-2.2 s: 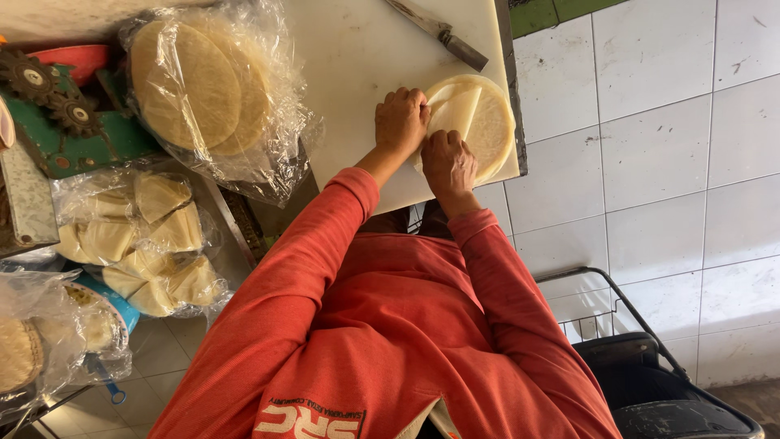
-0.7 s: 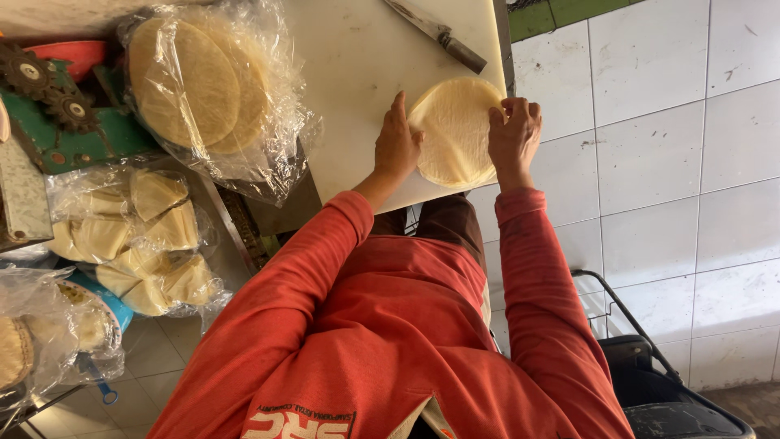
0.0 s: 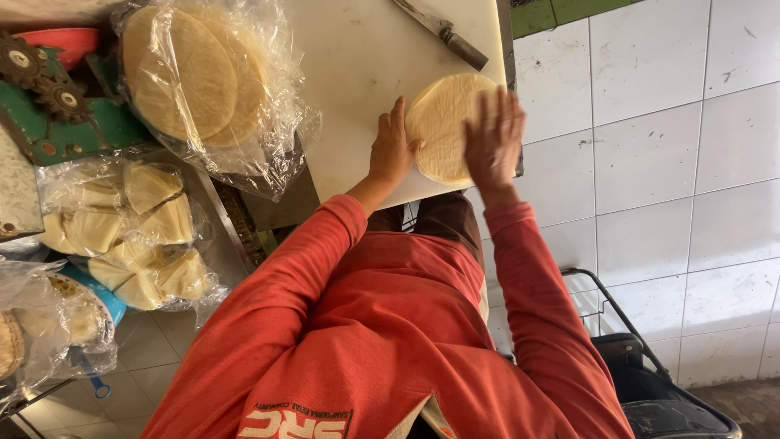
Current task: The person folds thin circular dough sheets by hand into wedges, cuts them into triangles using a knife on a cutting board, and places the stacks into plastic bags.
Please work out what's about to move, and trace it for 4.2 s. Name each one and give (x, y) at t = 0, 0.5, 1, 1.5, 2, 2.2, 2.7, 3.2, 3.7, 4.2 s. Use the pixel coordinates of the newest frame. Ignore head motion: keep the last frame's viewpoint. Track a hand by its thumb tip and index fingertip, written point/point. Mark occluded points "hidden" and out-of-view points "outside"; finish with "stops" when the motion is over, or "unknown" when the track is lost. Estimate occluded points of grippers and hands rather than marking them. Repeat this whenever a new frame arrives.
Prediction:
kitchen knife with dark handle: (438, 29) (438, 29) (438, 29) (439, 27) (476, 105) (459, 128) (461, 120) (459, 147) (457, 187) (457, 206)
left hand: (422, 144)/(399, 99) (418, 143)/(401, 101) (428, 116)/(415, 105) (435, 113)/(433, 85) (440, 129)/(447, 83) (442, 130)/(451, 82) (442, 129)/(454, 80) (440, 128)/(455, 81) (445, 129)/(457, 80) (453, 143)/(454, 107)
right hand: (467, 117)/(485, 93) (430, 153)/(442, 118) (487, 142)/(514, 123) (463, 66)/(461, 33) (468, 151)/(484, 117) (450, 175)/(465, 140) (450, 161)/(465, 128) (447, 188)/(462, 158) (444, 228)/(461, 202) (447, 252)/(462, 228)

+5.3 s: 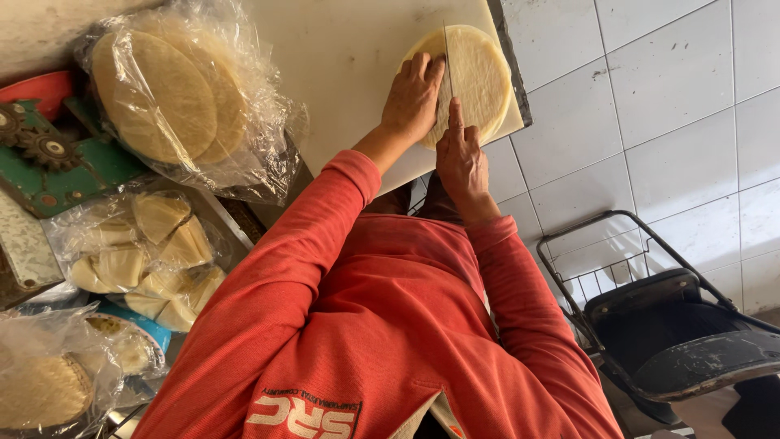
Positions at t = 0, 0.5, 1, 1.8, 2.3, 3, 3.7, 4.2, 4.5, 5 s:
kitchen knife with dark handle: (452, 90) (454, 89) (450, 84) (451, 80) (448, 79) (447, 78) (444, 81) (443, 91) (445, 97) (446, 119)
left hand: (428, 95)/(440, 56) (430, 96)/(441, 52) (383, 45)/(386, 6) (441, 105)/(458, 61) (444, 112)/(457, 62) (444, 108)/(456, 64) (440, 105)/(454, 66) (435, 106)/(451, 60) (433, 110)/(453, 61) (425, 108)/(450, 56)
right hand: (447, 137)/(458, 100) (447, 136)/(458, 98) (443, 133)/(455, 94) (442, 133)/(458, 91) (442, 132)/(456, 93) (442, 132)/(452, 91) (438, 129)/(451, 82) (442, 141)/(454, 98) (445, 153)/(454, 107) (449, 173)/(455, 131)

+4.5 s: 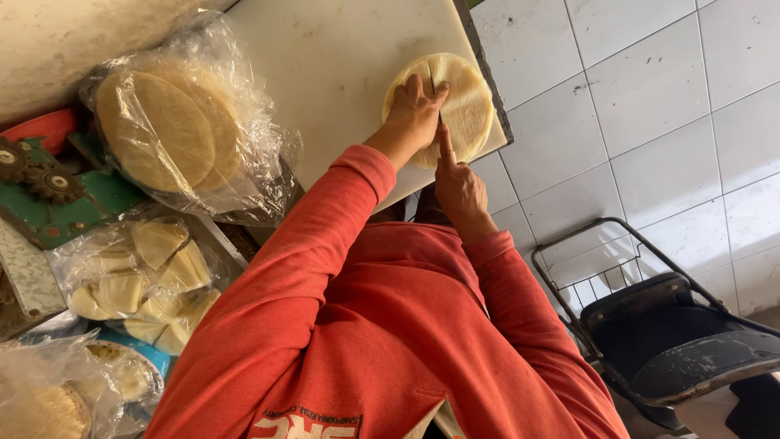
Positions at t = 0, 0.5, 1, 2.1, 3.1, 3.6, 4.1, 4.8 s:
kitchen knife with dark handle: (439, 117) (441, 139) (443, 153) (445, 157) (442, 149) (440, 115) (451, 172) (497, 98)
stack of thin dough sheets: (441, 111) (441, 111) (444, 109) (448, 109) (446, 119) (445, 114) (444, 121) (441, 127)
left hand: (428, 129)/(445, 82) (420, 127)/(442, 79) (422, 145)/(443, 96) (424, 139)/(445, 91) (422, 146)/(443, 100) (420, 143)/(440, 94) (419, 135)/(431, 84) (416, 112)/(393, 101)
right hand: (441, 169)/(448, 127) (445, 189)/(450, 149) (439, 182)/(451, 172) (448, 184)/(456, 180) (446, 178)/(452, 173) (435, 148)/(446, 144) (456, 208)/(467, 189) (492, 131)/(507, 117)

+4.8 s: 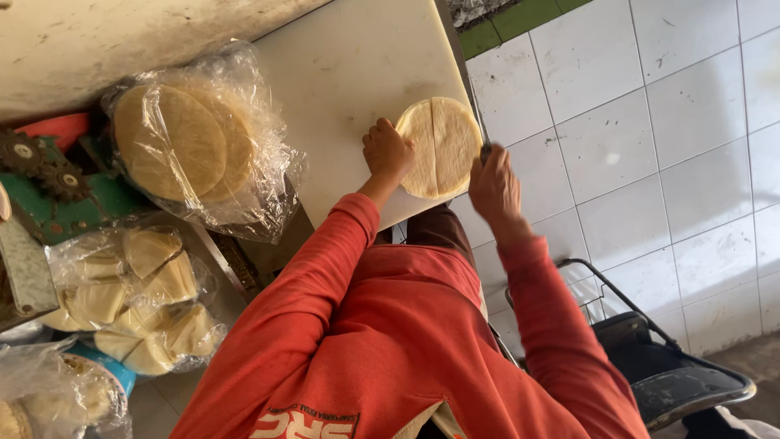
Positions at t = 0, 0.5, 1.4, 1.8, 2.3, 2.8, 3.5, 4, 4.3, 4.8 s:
kitchen knife with dark handle: (483, 130) (411, 72) (415, 73) (415, 73) (415, 73) (415, 73) (415, 73) (415, 73) (415, 73) (430, 84)
stack of thin dough sheets: (438, 148) (459, 153) (459, 153) (459, 153) (459, 153) (459, 153) (459, 153) (459, 153) (468, 173) (463, 189)
half-round stack of dough sheets: hidden (407, 157) (398, 173) (395, 169) (417, 214) (477, 192) (480, 155) (480, 157) (477, 155) hidden
left hand: (408, 140)/(388, 129) (393, 146)/(380, 143) (384, 163)/(376, 156) (378, 164)/(368, 163) (385, 202)/(382, 197) (449, 213)/(451, 208) (475, 191)/(476, 191) (473, 191)/(475, 196) (472, 191)/(474, 198) (482, 205)/(464, 200)
right hand: (476, 159)/(490, 148) (434, 92)/(432, 70) (390, 160)/(393, 136) (394, 175)/(399, 151) (431, 227)/(436, 211) (491, 177)/(495, 160) (476, 123)/(480, 109) (474, 113)/(478, 102) (473, 113)/(474, 101) (468, 89)/(454, 71)

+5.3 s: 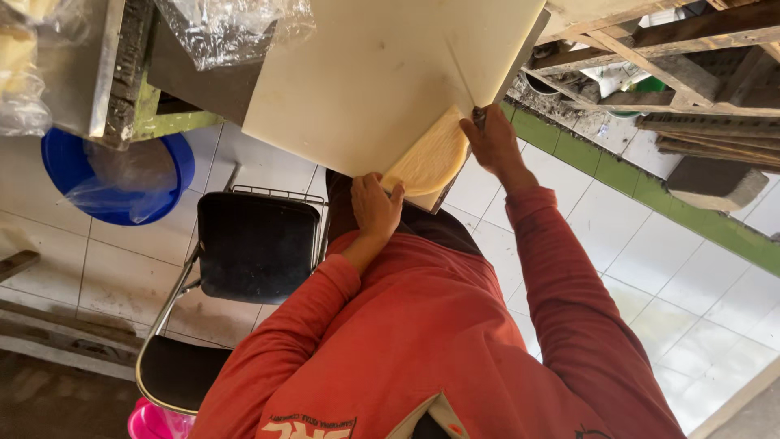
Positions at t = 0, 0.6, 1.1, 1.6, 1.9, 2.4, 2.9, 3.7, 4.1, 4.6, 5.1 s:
kitchen knife with dark handle: (468, 94) (440, 99) (435, 95) (465, 76) (461, 88) (431, 131) (425, 136) (420, 131) stops
stack of thin dough sheets: (430, 159) (423, 167) (421, 168) (398, 130) (393, 116) (397, 95) (395, 88) (397, 91) (394, 93) (397, 97) (400, 97)
left hand: (401, 188)/(379, 181) (398, 188)/(383, 183) (401, 187)/(385, 183) (362, 124)/(351, 110) (351, 99)/(342, 81) (399, 137)/(415, 110) (402, 125)/(407, 103) (399, 128)/(404, 105) (387, 128)/(397, 102) (405, 125)/(405, 110) (386, 104)/(389, 87)
right hand: (466, 125)/(481, 122) (439, 128)/(456, 119) (436, 129)/(454, 117) (430, 120)/(450, 121) (435, 123)/(454, 128) (427, 161)/(434, 162) (419, 165)/(431, 157) (412, 163)/(424, 155) stops

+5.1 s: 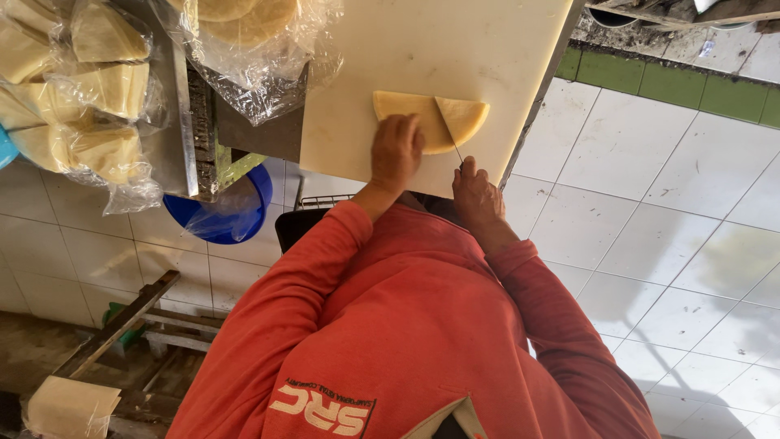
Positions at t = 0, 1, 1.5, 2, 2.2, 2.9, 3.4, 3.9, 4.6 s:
left hand: (418, 131)/(417, 116) (402, 143)/(425, 107) (364, 162)/(390, 130) (426, 140)/(447, 102) (425, 150)/(454, 107) (429, 150)/(457, 106) (426, 142)/(455, 106) (426, 141)/(455, 104) (422, 141)/(452, 100)
right hand: (454, 175)/(468, 165) (454, 175)/(469, 172) (454, 174)/(468, 171) (453, 175)/(467, 167) (452, 172)/(466, 170) (458, 170)/(466, 168) (448, 168)/(463, 173) (442, 161)/(461, 163) (447, 182)/(466, 186)

